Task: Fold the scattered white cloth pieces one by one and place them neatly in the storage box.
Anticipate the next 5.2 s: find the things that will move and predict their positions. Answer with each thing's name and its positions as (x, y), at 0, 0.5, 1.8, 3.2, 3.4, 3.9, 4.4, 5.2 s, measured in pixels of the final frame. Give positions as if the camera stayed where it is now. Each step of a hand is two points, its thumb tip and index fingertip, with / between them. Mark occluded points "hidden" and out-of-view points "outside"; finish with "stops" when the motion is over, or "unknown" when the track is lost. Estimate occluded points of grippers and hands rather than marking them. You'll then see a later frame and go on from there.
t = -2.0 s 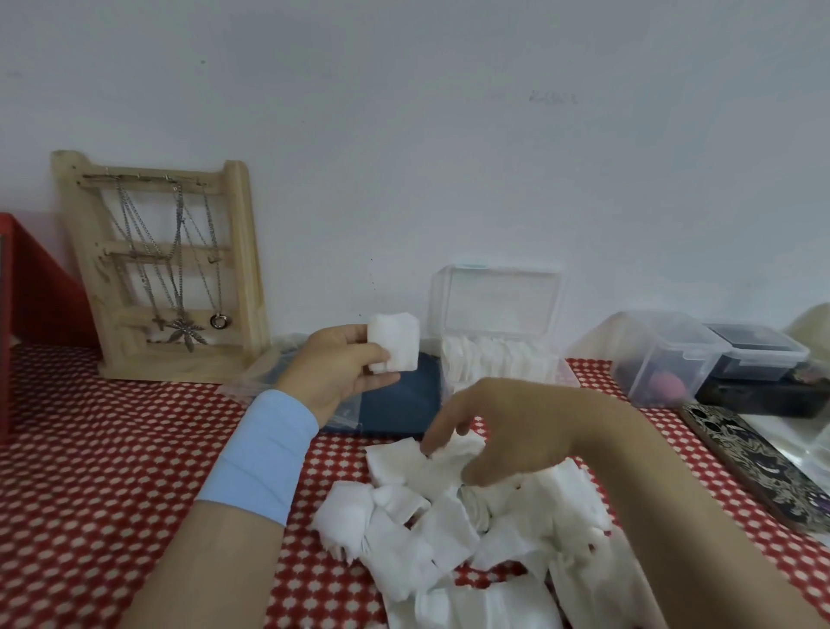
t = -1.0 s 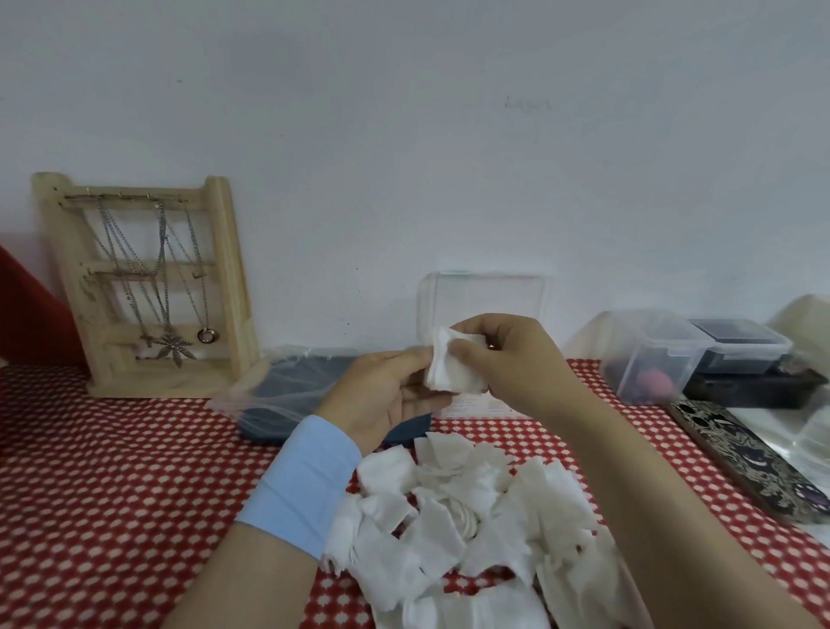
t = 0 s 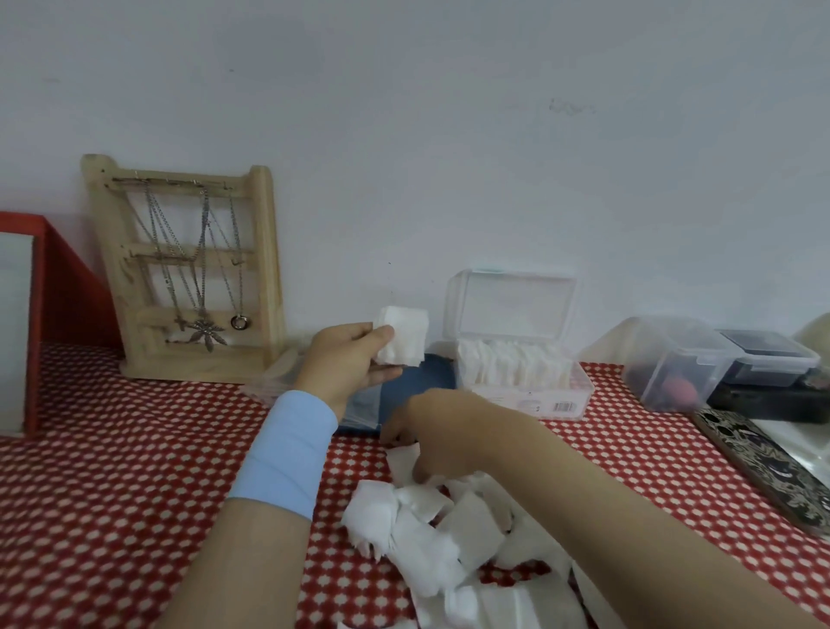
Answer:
stack of folded white cloths: (402, 335) (439, 353) (504, 352) (543, 353) hidden hidden hidden hidden
white cloth square: (405, 462) (485, 341) hidden hidden hidden hidden hidden hidden
left hand: (389, 330)/(393, 332) (435, 341)/(442, 340) (501, 356)/(502, 323) (543, 366)/(520, 351) (543, 361)/(516, 359) (543, 366)/(532, 352) (520, 374)/(510, 338) (525, 355)/(521, 327)
right hand: (417, 467)/(380, 431) (477, 336)/(479, 338) (511, 343)/(499, 338) (569, 352)/(583, 352) (560, 342)/(565, 343) (550, 352)/(563, 351) (573, 321)/(557, 310) (543, 346)/(535, 327)

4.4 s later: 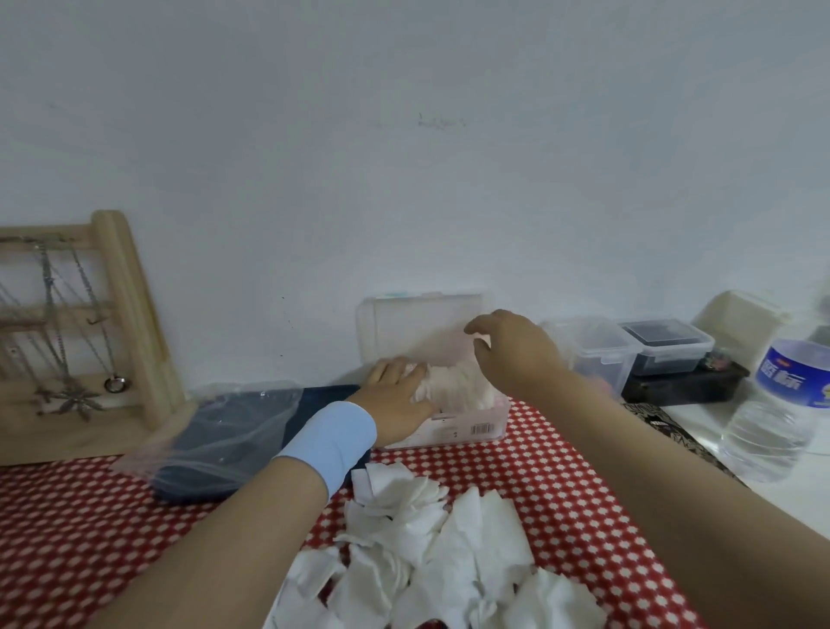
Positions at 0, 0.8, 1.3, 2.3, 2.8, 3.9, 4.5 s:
stack of folded white cloths: hidden hidden hidden (349, 431) (364, 432) (369, 405) (340, 410)
left hand: (431, 399)/(423, 359) (426, 382)/(424, 350) (352, 454)/(354, 455) (338, 412)/(344, 417) (352, 390)/(367, 405) (350, 389)/(370, 391) (328, 414)/(333, 398)
right hand: (479, 336)/(466, 325) (444, 370)/(439, 348) (387, 505)/(413, 489) (395, 376)/(389, 383) (359, 425)/(360, 397) (373, 391)/(385, 398) (379, 474)/(385, 469)

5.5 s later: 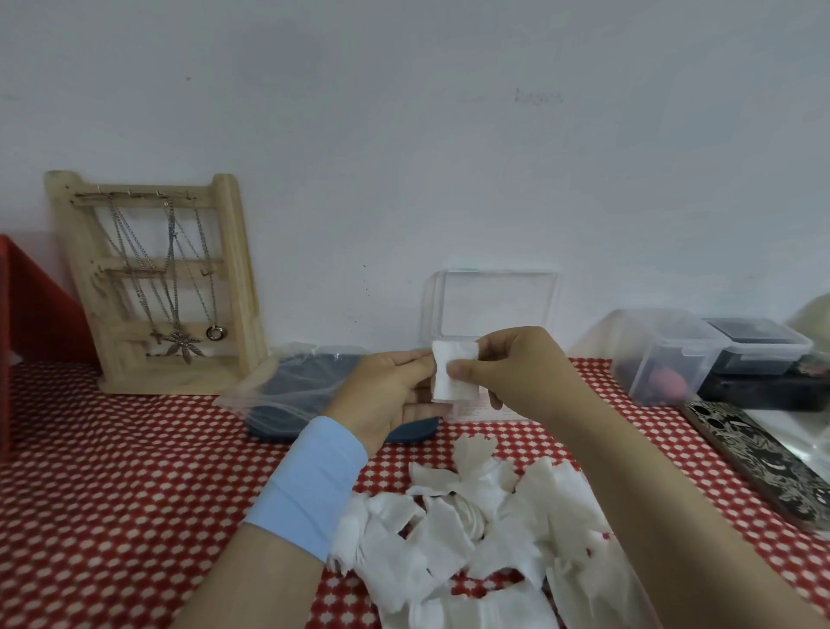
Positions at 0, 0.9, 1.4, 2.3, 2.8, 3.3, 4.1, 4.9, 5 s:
stack of folded white cloths: (454, 370) (414, 362) (415, 364) (422, 356) (424, 346) (456, 358) (441, 364) (458, 382) (458, 384)
white cloth square: (475, 455) (468, 441) (450, 395) (476, 398) (465, 352) hidden hidden hidden hidden
left hand: (436, 360)/(450, 358) (409, 359)/(409, 353) (420, 365)/(429, 364) (427, 357)/(427, 353) (435, 343)/(437, 338) (433, 341)/(450, 346) (429, 344)/(434, 352) (438, 347)/(450, 365) (438, 352)/(451, 367)
right hand: (455, 361)/(464, 362) (451, 446)/(462, 436) (459, 379)/(446, 372) (461, 378)/(448, 366) (456, 352)/(454, 355) (456, 355)/(461, 348) (484, 330)/(489, 331) (451, 374)/(452, 354) (449, 380)/(455, 361)

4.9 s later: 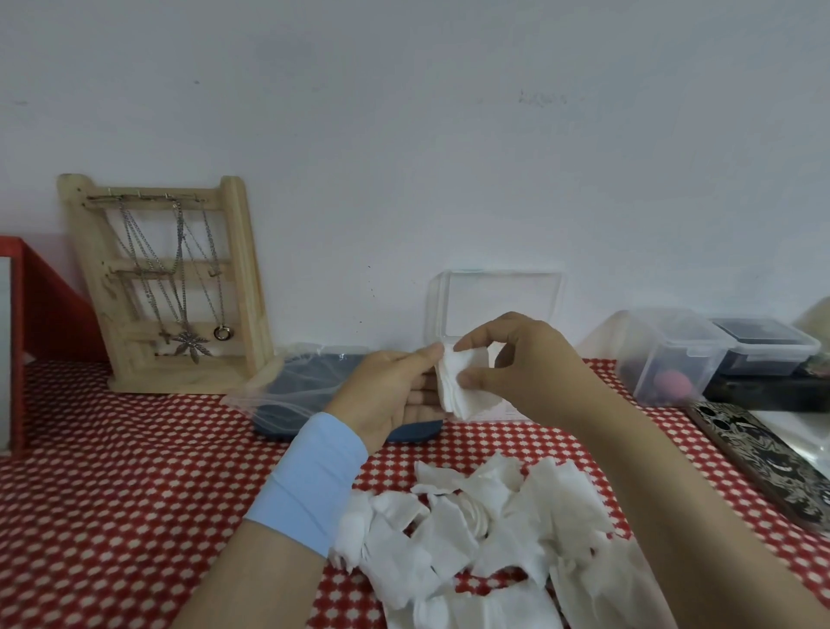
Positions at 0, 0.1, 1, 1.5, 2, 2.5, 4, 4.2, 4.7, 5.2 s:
stack of folded white cloths: (462, 381) (462, 384) (461, 380) (451, 386) (435, 375) (444, 364) (430, 364) (441, 370) (451, 369) (458, 374)
white cloth square: hidden hidden (496, 476) (496, 476) (483, 416) (468, 361) (465, 357) hidden hidden hidden
left hand: (442, 347)/(455, 365) (442, 352)/(455, 367) (440, 348)/(452, 362) (452, 405)/(453, 372) (431, 364)/(436, 365) (451, 350)/(451, 352) (432, 359)/(435, 351) (442, 365)/(443, 353) (446, 367)/(446, 355) (449, 365)/(455, 359)
right hand: (456, 374)/(456, 354) (453, 380)/(459, 361) (456, 378)/(465, 341) (473, 359)/(467, 365) (486, 392)/(479, 409) (467, 353)/(476, 332) (477, 336)/(469, 358) (461, 354)/(459, 355) (465, 357)/(471, 356) (471, 338)/(474, 356)

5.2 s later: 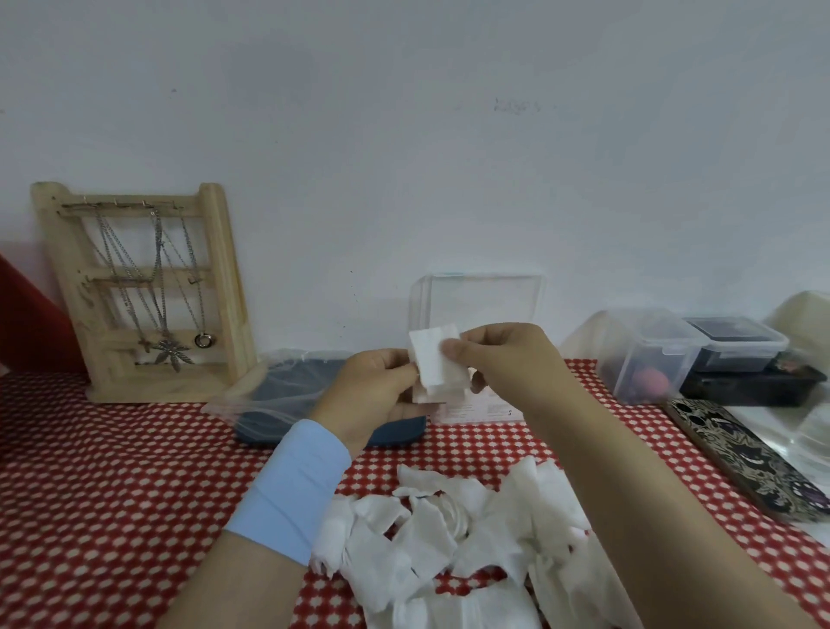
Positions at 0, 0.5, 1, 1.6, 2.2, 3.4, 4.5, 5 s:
stack of folded white cloths: (438, 376) (440, 359) (398, 359) (427, 386) (443, 370) (439, 371) (473, 345) (459, 366)
left hand: (430, 367)/(435, 362) (421, 327)/(441, 347) (402, 378)/(397, 354) (425, 363)/(432, 366) (429, 334)/(445, 355) (425, 362)/(435, 363) (462, 337)/(443, 298) (433, 373)/(442, 352)
right hand: (450, 340)/(454, 358) (448, 341)/(458, 326) (426, 478)/(444, 465) (452, 357)/(441, 355) (443, 354)/(464, 325) (450, 347)/(449, 350) (465, 340)/(473, 348) (457, 373)/(464, 373)

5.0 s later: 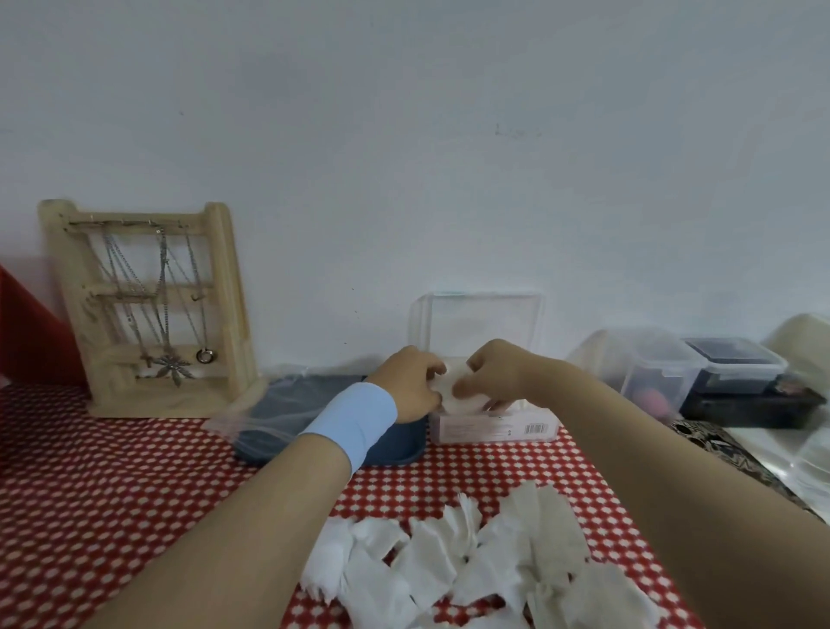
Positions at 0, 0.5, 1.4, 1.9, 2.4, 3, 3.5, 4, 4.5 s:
stack of folded white cloths: (459, 385) (445, 376) hidden hidden hidden hidden hidden hidden hidden
pile of white cloth pieces: (475, 562) (475, 562) (475, 562) (475, 562) (446, 616) outside (455, 567) (461, 558) (461, 558)
white cloth square: hidden hidden hidden hidden hidden hidden (388, 484) (422, 417) (430, 408)
left hand: (433, 392)/(442, 370) (420, 392)/(438, 364) (473, 404)/(463, 362) (472, 406)/(468, 351) outside/(423, 545) (356, 605)/(378, 571) (380, 470)/(395, 469) (410, 404)/(414, 403) (421, 384)/(428, 393)
right hand: (457, 392)/(464, 392) (439, 394)/(469, 381) (477, 389)/(489, 366) (485, 387)/(483, 354) outside/(420, 529) (432, 556)/(438, 502) (452, 524)/(464, 518) (439, 417)/(439, 406) (435, 392)/(424, 385)

